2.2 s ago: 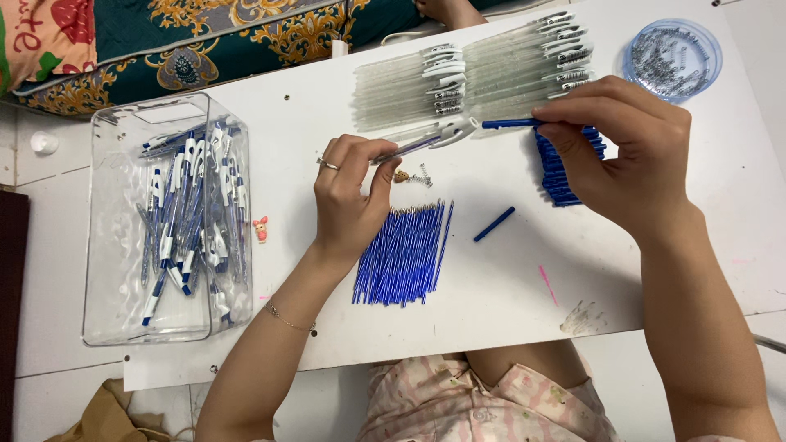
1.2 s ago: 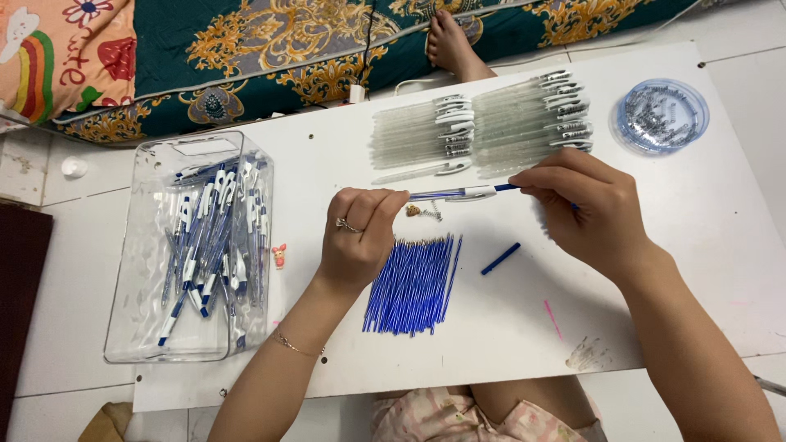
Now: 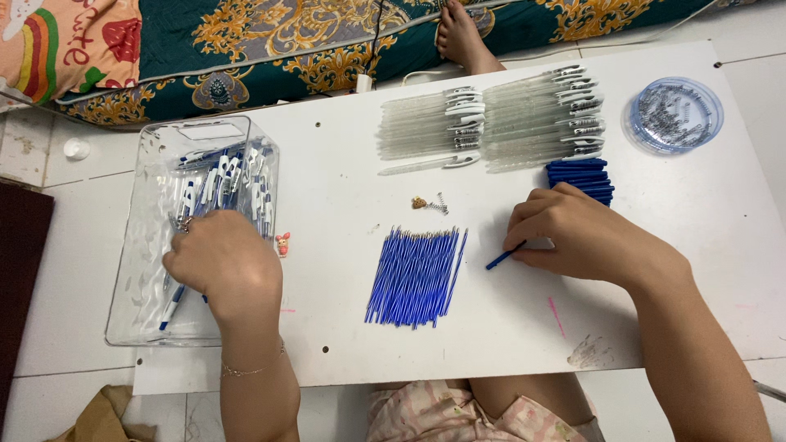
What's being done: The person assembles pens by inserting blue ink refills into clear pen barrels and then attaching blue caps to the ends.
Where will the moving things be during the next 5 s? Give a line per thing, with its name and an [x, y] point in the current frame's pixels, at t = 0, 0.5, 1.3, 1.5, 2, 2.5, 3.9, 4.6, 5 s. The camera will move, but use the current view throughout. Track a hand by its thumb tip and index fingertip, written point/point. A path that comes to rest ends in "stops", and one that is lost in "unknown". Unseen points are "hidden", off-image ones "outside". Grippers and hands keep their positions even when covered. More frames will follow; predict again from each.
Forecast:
clear pen barrel with white clip: [430, 165] [430, 165] [430, 165] [430, 165] [430, 165] [430, 165] [452, 194] [429, 183] [428, 186]
blue pen cap: [505, 255] [501, 257] [501, 257] [501, 257] [501, 257] [501, 257] [501, 257] [501, 257] [511, 214]
blue ink refill: [457, 270] [457, 270] [457, 270] [457, 270] [462, 261] [461, 279] [591, 141] [472, 123] hidden
small metal spring: [442, 203] [440, 206] [454, 200] [460, 207] [473, 223] hidden hidden hidden hidden
left hand: [233, 238]/[222, 229] [416, 204]/[424, 201] [430, 205]/[433, 205] [423, 205]/[427, 206] [464, 274]/[451, 256] [447, 224]/[446, 212] [429, 200]/[427, 208] [422, 195]/[438, 182] [417, 189]/[428, 178]
right hand: [519, 254]/[506, 260] [450, 215]/[449, 200] [472, 198]/[470, 192] [492, 199]/[487, 199] [482, 210]/[478, 209] [477, 250]/[475, 249] [533, 165]/[535, 158] [522, 276]/[506, 254] [520, 216]/[516, 214]

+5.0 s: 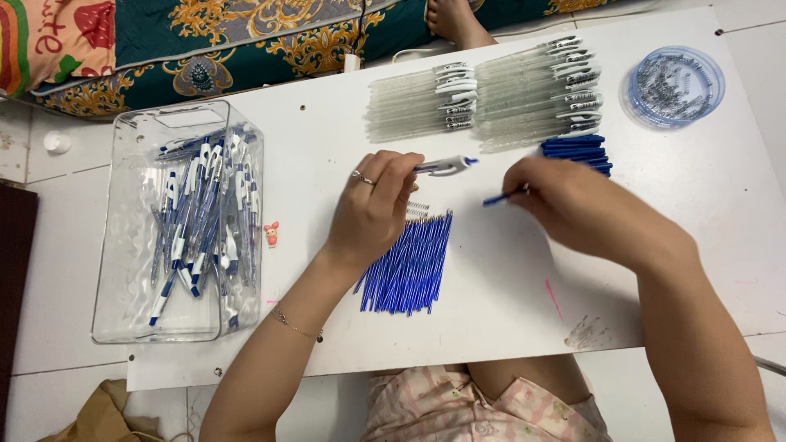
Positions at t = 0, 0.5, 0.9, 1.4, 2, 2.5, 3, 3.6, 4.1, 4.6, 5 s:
clear pen barrel with white clip: [420, 169] [416, 154] [420, 156] [426, 161] [443, 182] [434, 189] [187, 142] hidden hidden hidden hidden
blue pen cap: [506, 196] [513, 148] [513, 150] [508, 153] [505, 183] [499, 200] [174, 100] hidden hidden hidden hidden
blue ink refill: hidden hidden hidden hidden hidden hidden hidden [443, 255] [444, 250] [449, 254] [451, 271]
small metal spring: [418, 205] [418, 205] [418, 205] [418, 205] [418, 205] [419, 203] [419, 201] [443, 191] [456, 205] hidden hidden
left hand: [408, 172]/[420, 161] [360, 155]/[397, 141] [360, 160]/[400, 142] [363, 163]/[406, 145] [399, 163]/[425, 168] [408, 166]/[429, 176] [198, 192]/[162, 168] [408, 210]/[404, 205] [444, 256]/[443, 246] [451, 257]/[447, 244] [426, 190]/[422, 176]
right hand: [516, 198]/[512, 196] [543, 146]/[543, 147] [549, 141]/[543, 147] [547, 144]/[536, 150] [507, 179]/[501, 171] [488, 209]/[488, 194] [431, 213]/[423, 207] [454, 200]/[447, 195] [475, 192]/[461, 197] [477, 207]/[461, 219] [465, 243]/[460, 246]

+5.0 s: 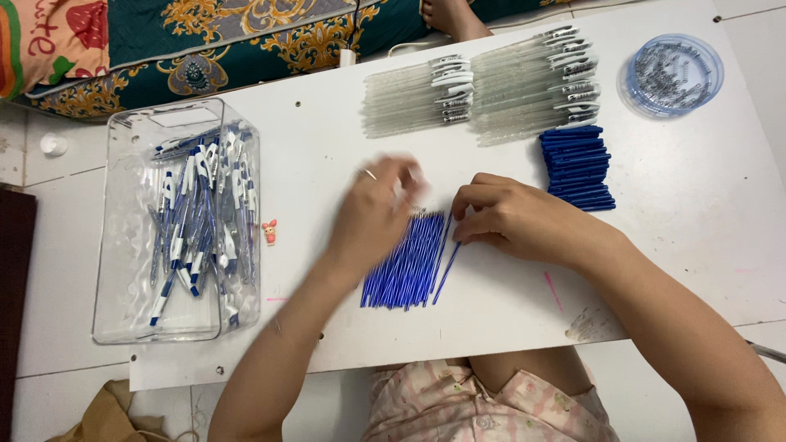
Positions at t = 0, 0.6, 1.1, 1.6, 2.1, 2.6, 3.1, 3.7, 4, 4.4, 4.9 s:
clear pen barrel with white clip: hidden [418, 128] [419, 142] [432, 144] [433, 151] [434, 156] [436, 158] [424, 148] [422, 140] [424, 146] [426, 153]
blue ink refill: [448, 265] [435, 245] [477, 189] [565, 122] [566, 122] [563, 111] [492, 117] hidden hidden hidden hidden
blue pen cap: hidden hidden hidden hidden hidden hidden hidden [569, 224] [548, 253] [512, 141] [507, 146]
left hand: [422, 185]/[417, 171] [392, 132]/[392, 121] [392, 138]/[391, 133] [412, 151]/[410, 151] [416, 158]/[414, 158] [420, 159]/[419, 161] [422, 169]/[423, 170] [420, 170]/[421, 165] [410, 166]/[419, 160] [408, 160]/[410, 155] [402, 155]/[405, 151]
right hand: [462, 237]/[457, 240] [461, 217]/[456, 227] [466, 197]/[462, 201] [511, 132]/[512, 123] [511, 138]/[511, 129] [511, 135]/[508, 127] [516, 166]/[522, 154] [604, 228]/[592, 236] [582, 249]/[579, 256] [537, 148]/[533, 141] [548, 138]/[538, 141]

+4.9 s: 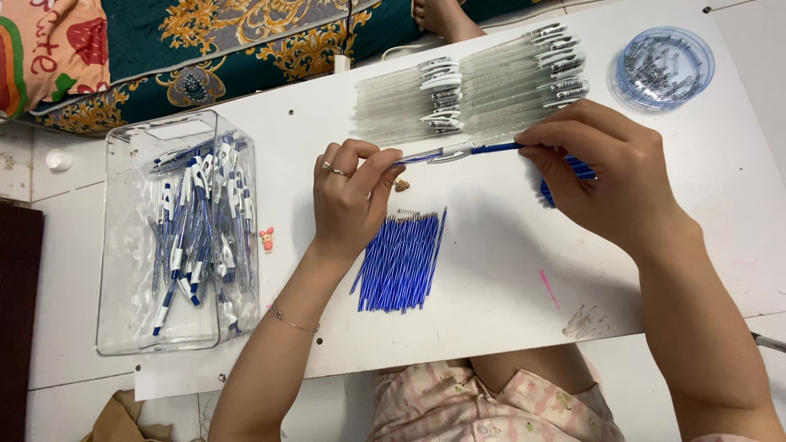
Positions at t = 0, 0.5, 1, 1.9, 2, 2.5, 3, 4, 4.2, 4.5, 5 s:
clear pen barrel with white clip: [418, 157] [418, 162] [420, 163] [432, 187] [432, 184] [173, 194] hidden hidden hidden hidden hidden
blue pen cap: [496, 147] [501, 148] [508, 147] [493, 184] [493, 181] hidden hidden hidden hidden hidden hidden
blue ink refill: [437, 249] [437, 249] [437, 249] [437, 249] [437, 249] [437, 249] [437, 249] [438, 242] [439, 251] [443, 265] [433, 202]
small metal spring: [408, 211] [408, 211] [408, 211] [408, 211] [408, 211] [408, 211] [410, 207] [443, 208] hidden hidden hidden
left hand: [394, 160]/[396, 156] [389, 159]/[392, 157] [389, 158]/[395, 157] [404, 175]/[411, 176] [385, 173]/[412, 176] [165, 241]/[157, 227] [227, 257]/[216, 246] [438, 283]/[440, 267] [439, 284]/[443, 269] [410, 206]/[426, 186] [404, 145]/[404, 133]
right hand: [536, 139]/[525, 142] [550, 127]/[531, 149] [554, 123]/[539, 150] [507, 170]/[488, 176] [505, 172]/[492, 173] [434, 214]/[417, 200] [430, 219]/[408, 206] [469, 190]/[442, 203] [456, 209]/[447, 222] [459, 241]/[459, 235] [463, 201]/[456, 200]

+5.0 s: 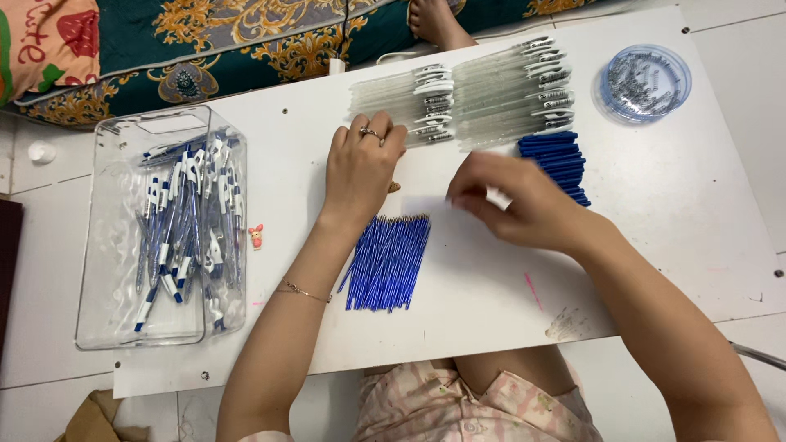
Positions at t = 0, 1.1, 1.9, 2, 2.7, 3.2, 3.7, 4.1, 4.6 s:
clear pen barrel with white clip: [408, 139] [412, 156] [410, 166] [410, 168] [378, 159] [390, 171] [400, 173] [400, 177] [390, 177]
blue ink refill: [424, 204] [505, 126] [499, 140] [496, 144] hidden hidden hidden hidden hidden
blue pen cap: hidden hidden hidden hidden [570, 231] [557, 251] [497, 193] [480, 162] [473, 173]
left hand: [398, 149]/[398, 137] [407, 163]/[402, 151] [430, 166]/[422, 162] [433, 168]/[425, 164] [382, 166]/[377, 157] [404, 172]/[400, 159] [422, 172]/[430, 161] [415, 167]/[423, 174] [416, 170]/[413, 189]
right hand: [453, 205]/[446, 203] [476, 146]/[476, 134] [463, 160]/[465, 149] [461, 162]/[461, 152] [593, 218]/[579, 225] [578, 255]/[577, 257] [499, 188]/[503, 185] [496, 166]/[488, 160] [492, 170]/[484, 170]

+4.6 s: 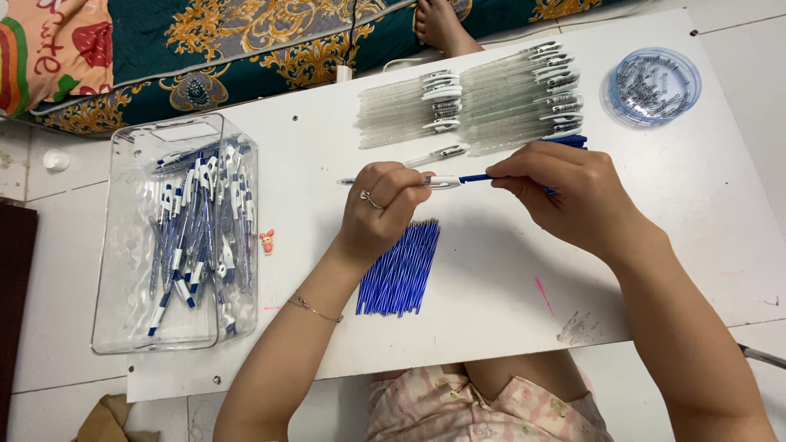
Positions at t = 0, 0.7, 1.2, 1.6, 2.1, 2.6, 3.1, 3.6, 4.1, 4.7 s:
clear pen barrel with white clip: [399, 182] [409, 197] [264, 128] hidden hidden hidden hidden hidden hidden hidden
blue pen cap: [481, 177] [477, 198] hidden hidden hidden hidden hidden hidden hidden hidden
blue ink refill: hidden hidden hidden hidden hidden hidden hidden [429, 269] [431, 282] [436, 293]
left hand: [425, 174]/[422, 193] [447, 193]/[434, 213] [284, 135]/[282, 125] [203, 211]/[182, 198] [346, 161]/[343, 149] [404, 189]/[402, 177] [438, 260]/[418, 228] [440, 261]/[414, 231] [443, 261]/[417, 231] [386, 180]/[395, 163]
right hand: [501, 174]/[493, 174] [476, 198]/[469, 190] [599, 85]/[590, 83] [665, 98]/[657, 86] [660, 91]/[652, 98] [670, 73]/[669, 64] [458, 204]/[449, 214] [445, 214]/[444, 220] [447, 239]/[450, 243] [456, 265]/[454, 266]

